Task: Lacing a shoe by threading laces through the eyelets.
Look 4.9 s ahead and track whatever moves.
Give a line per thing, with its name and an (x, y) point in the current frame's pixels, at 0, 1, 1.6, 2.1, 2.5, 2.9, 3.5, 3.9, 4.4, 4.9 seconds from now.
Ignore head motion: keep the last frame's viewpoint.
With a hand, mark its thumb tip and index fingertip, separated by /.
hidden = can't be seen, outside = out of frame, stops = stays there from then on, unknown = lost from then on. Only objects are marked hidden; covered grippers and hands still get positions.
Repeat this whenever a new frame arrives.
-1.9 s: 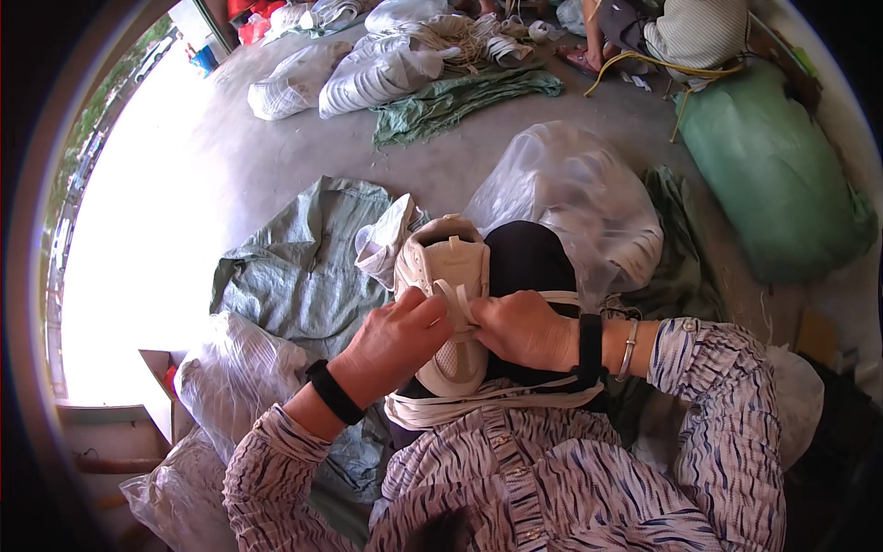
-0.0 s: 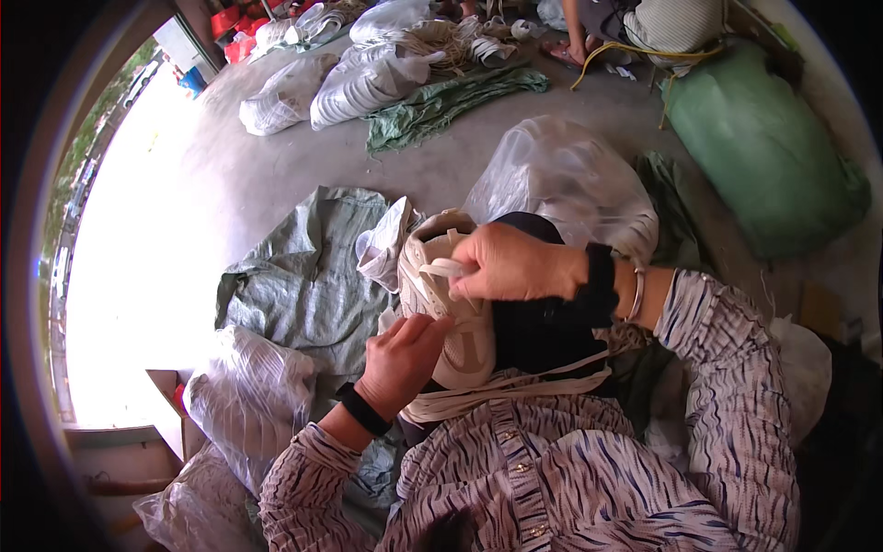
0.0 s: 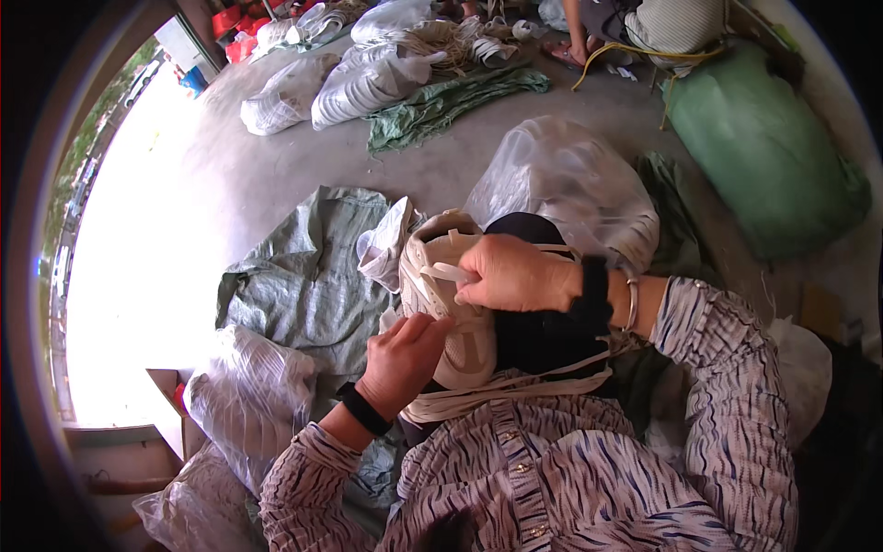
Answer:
beige sneaker: (447, 301) (444, 294) (467, 318) (453, 296) stops
flat beige shoelace: (444, 276) (450, 279) (522, 275) (537, 292) (504, 299) (455, 328) (448, 322) (458, 319) (457, 318) (465, 319)
left hand: (435, 338)/(448, 321) (466, 372)/(478, 353) (474, 316)/(472, 287) (284, 264)/(304, 276) (380, 283)/(384, 283) (173, 333)/(173, 331) (255, 324)/(261, 320) (425, 325)/(425, 325) (434, 320)/(426, 326) (434, 318)/(427, 324)
right hand: (458, 293)/(476, 288) (430, 231)/(470, 251) (499, 233)/(530, 215) (720, 218)/(721, 236) (705, 238)/(704, 253) (712, 273)/(708, 277) (707, 249)/(699, 249) (528, 291)/(503, 265) (510, 304)/(507, 296) (509, 312)/(513, 306)

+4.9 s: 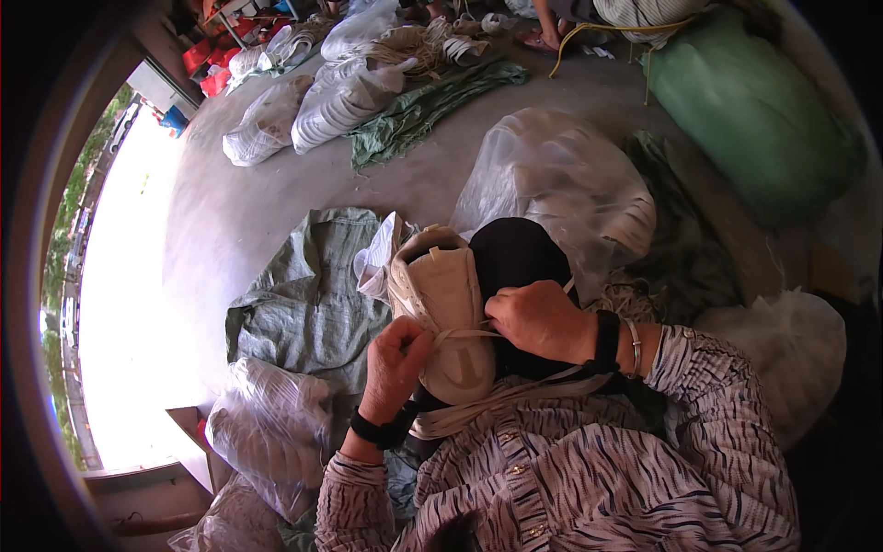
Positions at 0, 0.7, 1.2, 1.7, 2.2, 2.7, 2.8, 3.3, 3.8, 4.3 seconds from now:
beige sneaker: (441, 313) (443, 309) (452, 338) (454, 336) (458, 337) (466, 338) (460, 339) (440, 313) stops
flat beige shoelace: (457, 334) (458, 332) (435, 352) (449, 330) (459, 330) (468, 334) (460, 334) (447, 354) (450, 327) (446, 321)
left hand: (427, 338)/(422, 344) (427, 335)/(422, 332) (451, 308)/(469, 281) (460, 279)/(465, 265) (478, 295)/(478, 280) (487, 301)/(477, 286) (475, 301)/(466, 289) (415, 296)/(414, 286) (163, 382)/(167, 372) (386, 339)/(397, 325)
right hand: (498, 322)/(501, 316) (491, 323)/(492, 319) (487, 324)/(461, 305) (492, 319)/(483, 312) (487, 314)/(477, 309) (501, 315)/(487, 308) (506, 322)/(491, 313) (448, 332)/(448, 332) (741, 184)/(737, 184) (516, 350)/(509, 345)

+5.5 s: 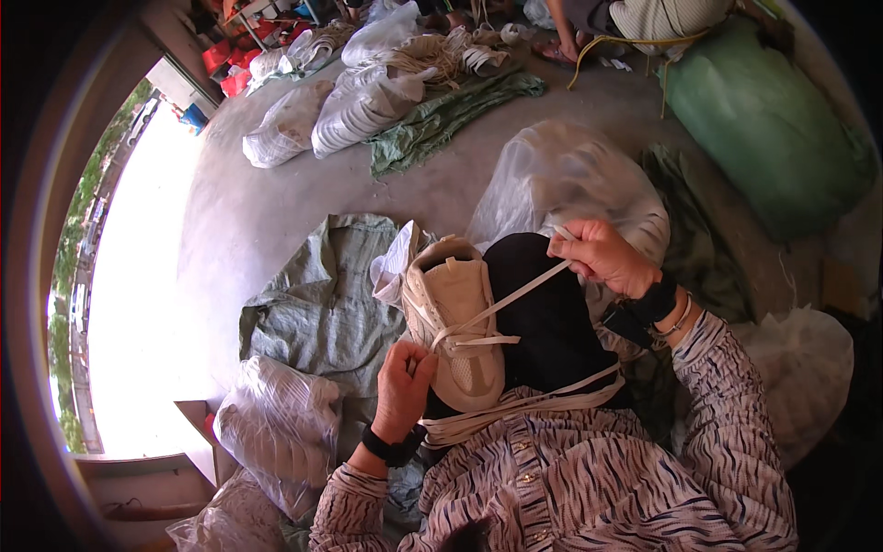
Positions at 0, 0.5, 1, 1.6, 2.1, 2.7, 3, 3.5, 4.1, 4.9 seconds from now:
flat beige shoelace: (462, 330) (457, 329) (450, 329) (437, 328) (456, 331) (462, 347) (457, 338) (453, 338) (460, 338) (463, 334)
left hand: (426, 359)/(415, 355) (360, 309)/(351, 309) (363, 320)/(365, 312) (304, 316)/(306, 310) (290, 337)/(293, 334) (328, 423)/(326, 437) (260, 369)/(264, 361) (319, 339)/(313, 321) (423, 340)/(434, 330) (425, 329)/(430, 331)
right hand: (553, 247)/(553, 254) (511, 317)/(509, 313) (493, 330)/(491, 321) (471, 351)/(474, 354) (524, 328)/(537, 326) (563, 287)/(559, 283) (509, 314)/(509, 310) (503, 319)/(510, 316) (500, 329)/(508, 324) (484, 314)/(489, 308)

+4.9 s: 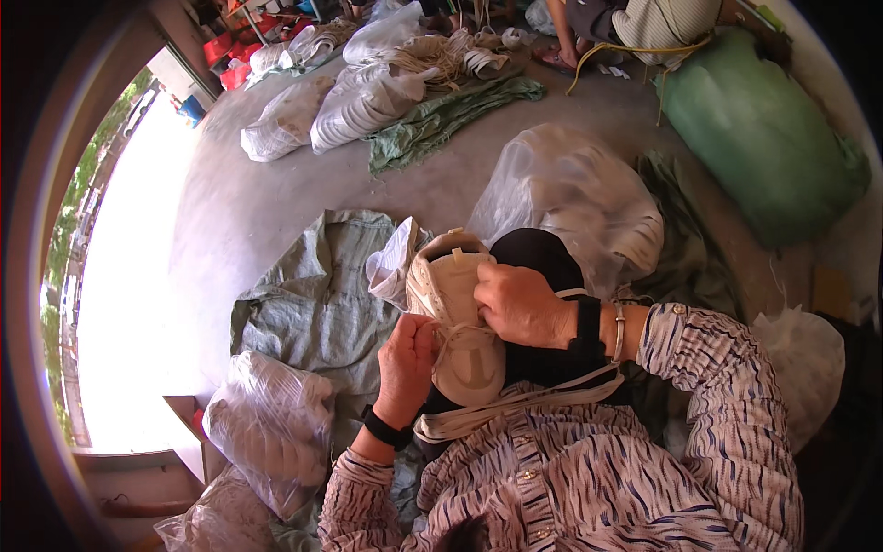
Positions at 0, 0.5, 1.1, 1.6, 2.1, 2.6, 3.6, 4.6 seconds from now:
beige sneaker: (457, 317) (454, 319) (460, 326) (463, 336) (457, 328) (453, 318) stops
flat beige shoelace: (462, 330) (465, 331) (473, 336) (464, 344) (459, 334) (443, 321) (464, 318) (459, 318)
left hand: (424, 325)/(429, 327) (434, 327)/(427, 334) (447, 307)/(452, 297) (466, 304)/(475, 274) (461, 263)/(464, 264) (315, 243)/(351, 253) (440, 320)/(436, 309) (318, 256)/(321, 258)
right hand: (484, 310)/(488, 304) (488, 271)/(480, 279) (488, 276)/(483, 286) (486, 278)/(483, 283) (453, 285)/(448, 289) (638, 161)/(623, 161) (531, 265)/(536, 268) (508, 304)/(504, 319)

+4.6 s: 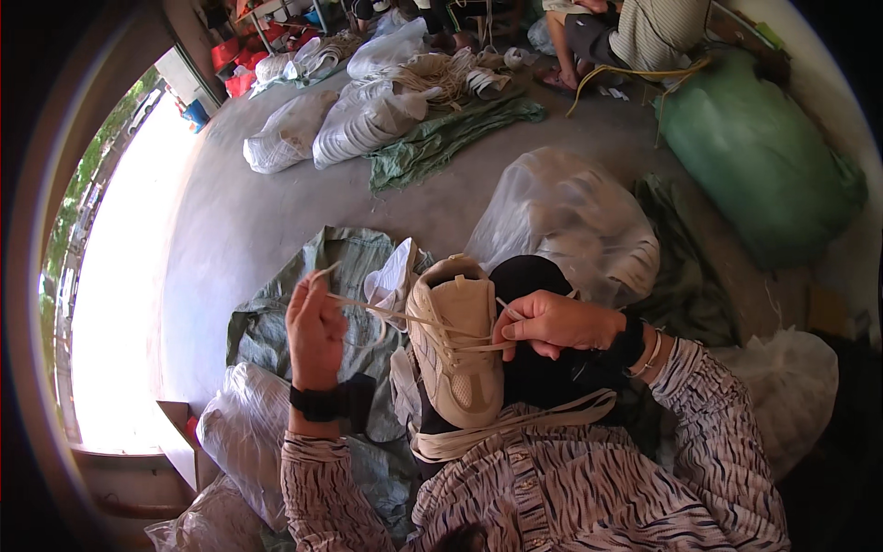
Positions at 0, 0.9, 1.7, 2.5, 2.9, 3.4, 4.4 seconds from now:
beige sneaker: (455, 339) (455, 339) (455, 339) (442, 344) (442, 346) (443, 341) (446, 360)
flat beige shoelace: (455, 342) (458, 345) (438, 359) (444, 354) (447, 354) (454, 346) (461, 355)
left hand: (317, 278)/(320, 280) (366, 347)/(368, 344) (388, 360)/(397, 371) (389, 351)/(403, 359) (411, 355)/(410, 361) (424, 336)/(414, 338) (436, 335)/(427, 334)
right hand: (504, 329)/(499, 343) (598, 299)/(592, 300) (493, 338)/(484, 329) (483, 332)/(485, 330) (489, 334)/(485, 332) (489, 334)/(481, 327) (478, 336)/(472, 319)

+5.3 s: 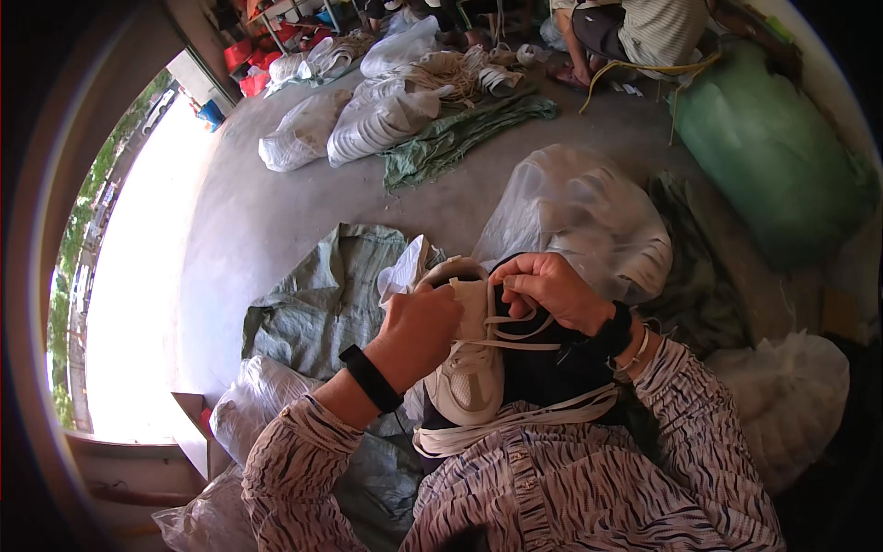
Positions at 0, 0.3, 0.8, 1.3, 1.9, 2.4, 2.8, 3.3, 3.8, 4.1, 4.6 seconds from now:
beige sneaker: (464, 341) (463, 342) (465, 341) (473, 343) (467, 348) (455, 321) (465, 353) (465, 340) stops
flat beige shoelace: (488, 341) (489, 340) (490, 339) (494, 336) (490, 337) (498, 329) (493, 345) (471, 348) (472, 345) (472, 345) (489, 337)
left hand: (440, 324)/(443, 324) (445, 327)/(446, 322) (454, 330)/(456, 314) (458, 325)/(467, 304) (470, 320)/(466, 315) (517, 387)/(517, 384) (468, 319)/(464, 308) (441, 320)/(451, 300) (448, 321)/(443, 315) (443, 320)/(441, 321) (452, 328)/(444, 324)
right hand: (506, 278)/(494, 278) (521, 265)/(505, 267) (526, 265)/(510, 262) (519, 264)/(511, 262) (521, 256)/(516, 249) (487, 300)/(484, 293) (487, 319)/(490, 312) (480, 317)/(492, 315) (477, 324)/(486, 319) (480, 314)/(488, 311) (512, 264)/(516, 262)

